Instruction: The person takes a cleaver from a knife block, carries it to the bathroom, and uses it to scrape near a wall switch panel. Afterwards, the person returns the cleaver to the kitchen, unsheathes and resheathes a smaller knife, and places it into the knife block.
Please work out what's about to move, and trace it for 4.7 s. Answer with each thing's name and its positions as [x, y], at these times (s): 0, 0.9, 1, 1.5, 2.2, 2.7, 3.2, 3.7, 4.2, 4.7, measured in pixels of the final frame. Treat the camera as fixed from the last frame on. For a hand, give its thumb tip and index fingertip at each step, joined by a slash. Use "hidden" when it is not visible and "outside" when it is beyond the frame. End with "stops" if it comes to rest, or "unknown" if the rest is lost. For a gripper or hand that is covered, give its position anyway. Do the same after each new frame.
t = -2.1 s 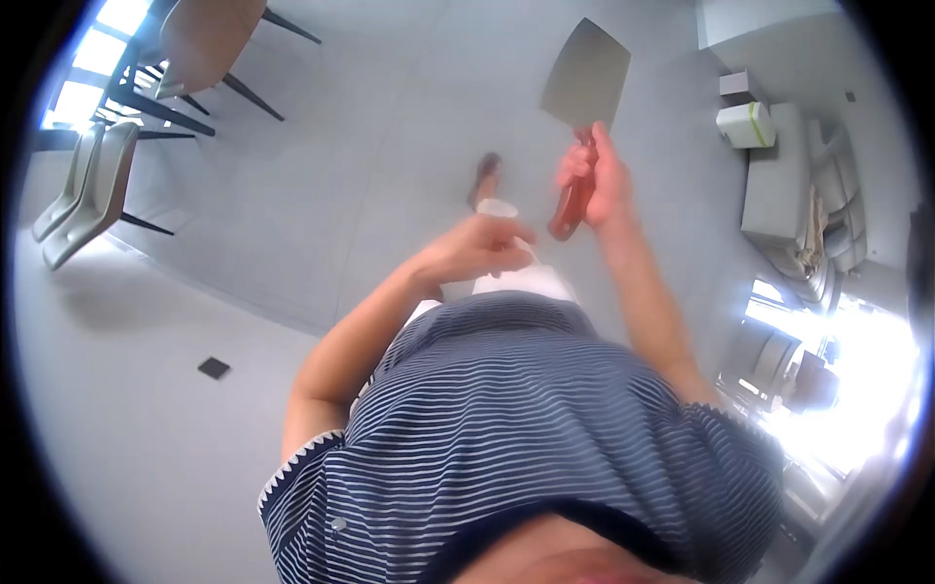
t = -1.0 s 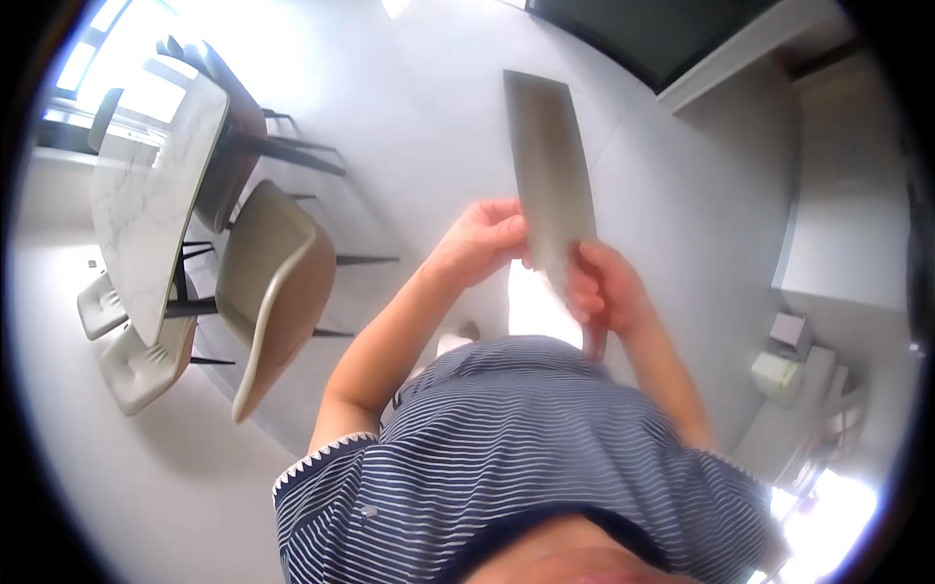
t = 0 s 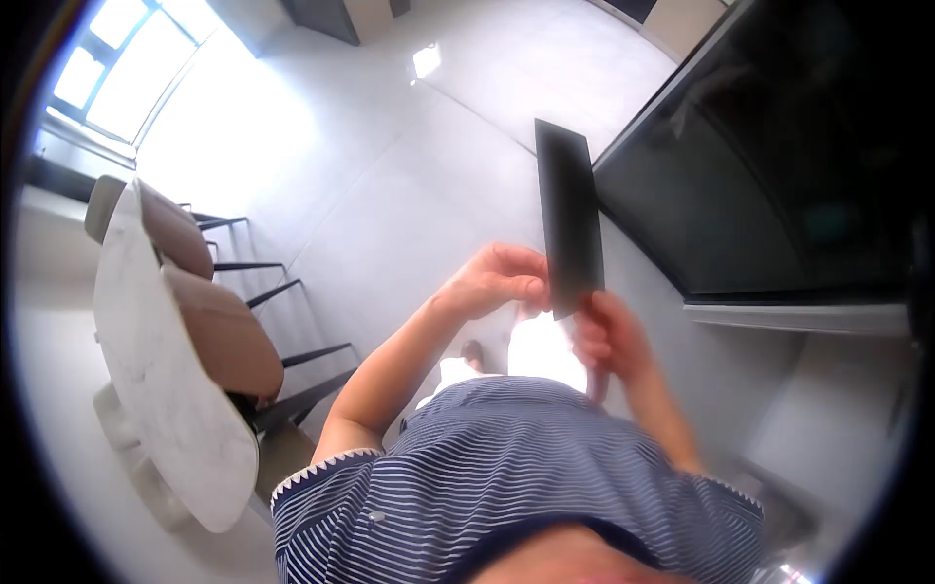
steel cleaver with red-brown handle: [571, 241] outside outside outside outside outside hidden hidden hidden hidden
left hand: [539, 283]/[552, 275] [351, 55]/[356, 62] [365, 15]/[369, 22] outside outside outside outside outside stops
right hand: [600, 290]/[586, 304] outside outside outside outside outside unknown

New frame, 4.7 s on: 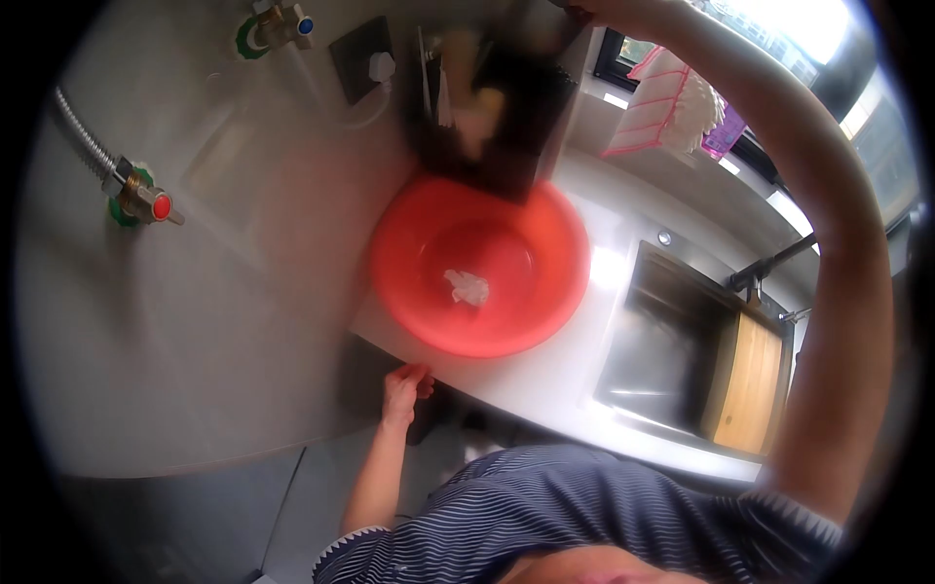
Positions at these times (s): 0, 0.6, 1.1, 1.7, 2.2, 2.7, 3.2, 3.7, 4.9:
steel cleaver with red-brown handle: [544, 26] [499, 21] [493, 26] [488, 19] hidden hidden hidden hidden hidden
kitchen knife with beige handle: [459, 61] [459, 61] [459, 61] [459, 61] [461, 49] [481, 16] [575, 132] [585, 334] [627, 342]
beige knife sheath: [469, 128] [469, 128] [469, 128] [469, 128] [469, 128] [481, 74] [530, 189] [503, 364] [536, 372]
left hand: [423, 367]/[429, 372] [416, 358]/[424, 366] [416, 357]/[424, 364] [415, 354]/[423, 361] [414, 353]/[422, 361] [401, 351]/[409, 360] [387, 289]/[392, 274] [547, 343]/[532, 341] [533, 356]/[544, 340]
right hand: [582, 7]/outside [507, 20]/[508, 12] [505, 30]/[506, 26] outside [452, 30]/[457, 15] outside [670, 56]/[645, 36] [651, 315]/[640, 306] [665, 347]/[643, 357]

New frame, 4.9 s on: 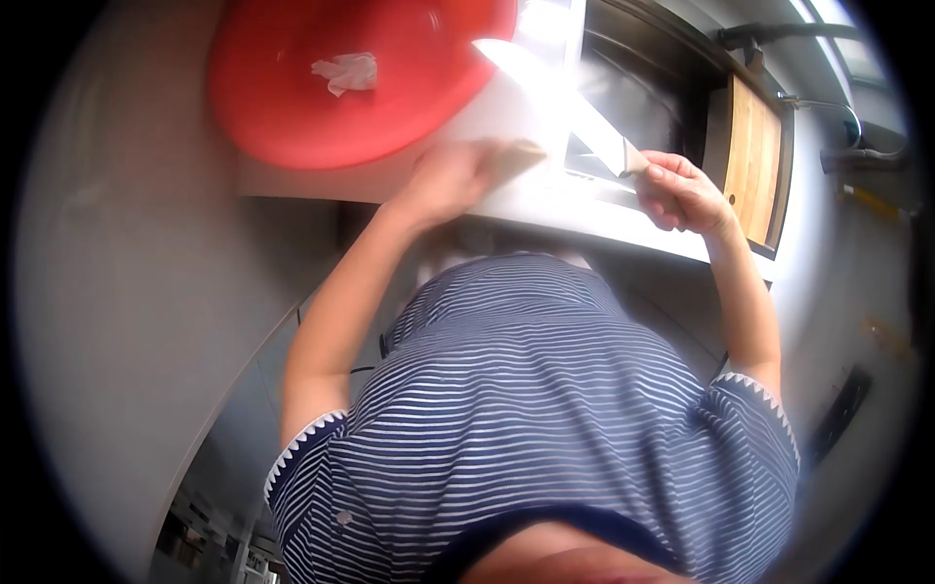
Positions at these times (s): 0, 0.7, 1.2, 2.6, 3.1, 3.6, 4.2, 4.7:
kitchen knife with beige handle: [602, 140] [541, 134] [532, 139] [610, 170] [617, 201] [635, 216] [586, 148] [539, 41]
beige knife sheath: [500, 164] [492, 129] [482, 134] [456, 162] [465, 204] [562, 224] [515, 137] [418, 48]
left hand: [487, 176]/[496, 150] [521, 118]/[526, 122] [505, 131]/[510, 125] [438, 180]/[438, 138] [451, 215]/[460, 170] [525, 250]/[536, 204] [443, 140]/[437, 94] outside
right hand: [653, 163]/[625, 169] [605, 184]/[575, 192] [594, 187]/[564, 196] [657, 183]/[647, 181] [666, 207]/[661, 203] [663, 219]/[654, 216] [600, 167]/[598, 156] [597, 70]/[572, 28]

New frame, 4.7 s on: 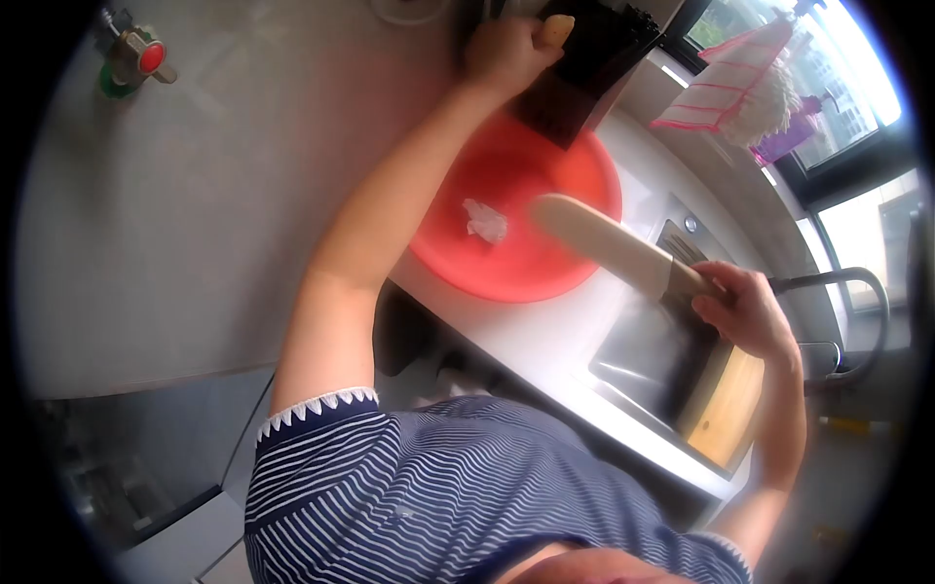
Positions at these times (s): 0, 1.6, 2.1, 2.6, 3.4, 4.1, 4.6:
beige knife sheath: [602, 242] hidden hidden [582, 66] hidden hidden hidden
small yellow-handled knife: [554, 31] hidden hidden hidden [606, 275] [552, 330] [577, 347]
small yellow knife sheath: hidden hidden hidden hidden [562, 312] [618, 310] [547, 340]

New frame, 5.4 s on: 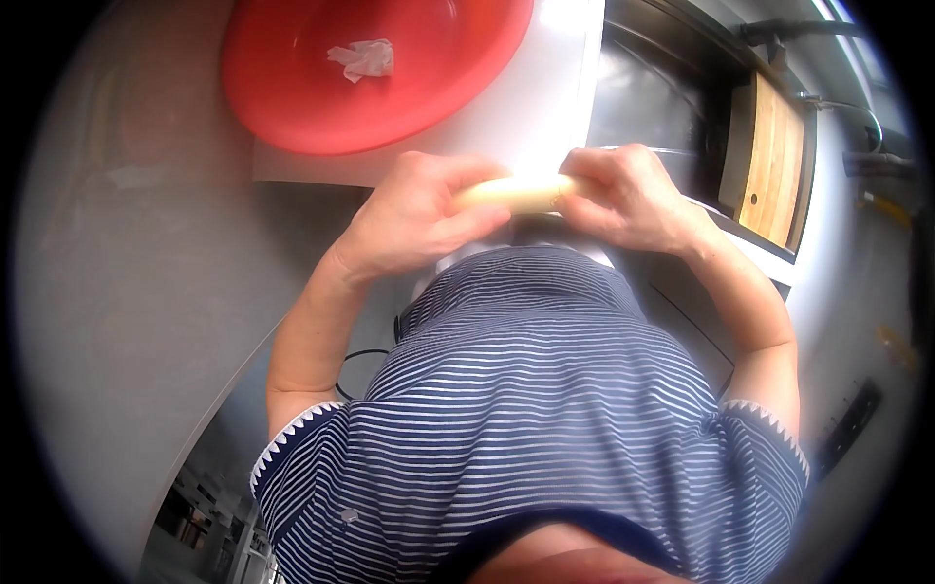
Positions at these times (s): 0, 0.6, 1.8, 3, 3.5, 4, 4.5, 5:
small yellow-handled knife: [562, 191] [564, 196] [562, 208] [590, 199] [617, 178] [606, 207] [618, 202] [609, 180]
small yellow knife sheath: [489, 196] [480, 198] [501, 207] [440, 186] [466, 165] [516, 107] [537, 120] [529, 83]
left hand: [507, 215]/[511, 186] [480, 213]/[504, 174] [492, 229]/[506, 184] [442, 216]/[446, 163] [457, 200]/[475, 154] [521, 122]/[522, 99] [576, 145]/[565, 150] [586, 114]/[568, 121]
right hand: [571, 202]/[571, 187] [571, 220]/[569, 183] [562, 212]/[556, 208] [607, 206]/[597, 215] [621, 205]/[578, 213] [630, 204]/[578, 250] [644, 208]/[590, 243] [619, 205]/[581, 217]

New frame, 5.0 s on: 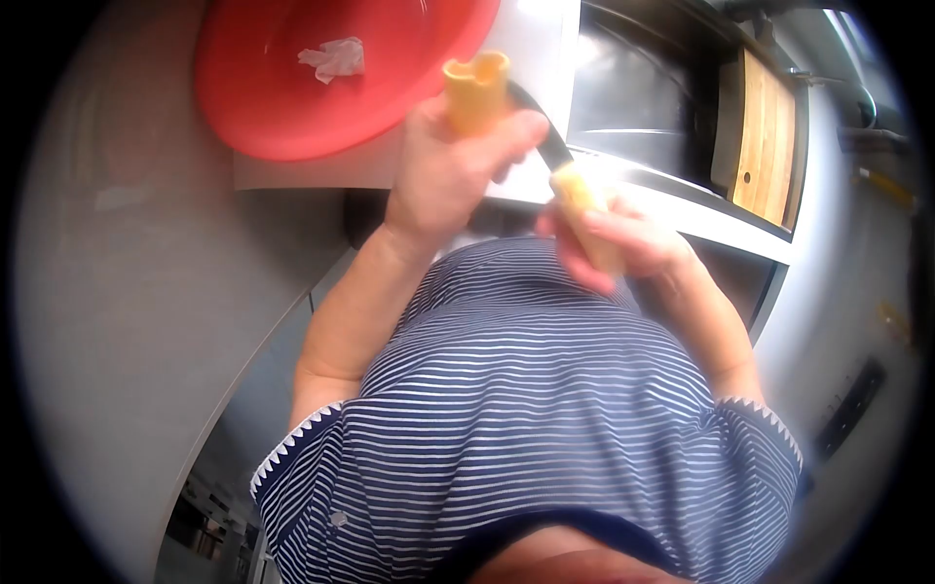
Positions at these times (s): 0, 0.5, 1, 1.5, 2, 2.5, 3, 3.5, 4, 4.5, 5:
small yellow-handled knife: [573, 185] [667, 122] [663, 139] [629, 203] [619, 199] [620, 214] [638, 151] hidden hidden hidden hidden
small yellow knife sheath: [476, 96] [521, 122] [496, 127] [558, 204] [549, 202] [557, 217] [494, 174] hidden hidden hidden hidden
left hand: [539, 122]/[520, 132] [550, 147]/[539, 121] [497, 142]/[506, 97] [545, 217]/[564, 173] [536, 212]/[558, 170] [543, 229]/[568, 191] [475, 198]/[489, 151] [291, 179]/[290, 170] [311, 173]/[314, 165] [314, 182]/[316, 174] unknown
right hand: [582, 212]/[548, 223] [657, 164]/[665, 116] [680, 175]/[674, 117] [652, 225]/[643, 182] [633, 215]/[624, 181] [629, 237]/[620, 201] [652, 172]/[647, 128] unknown

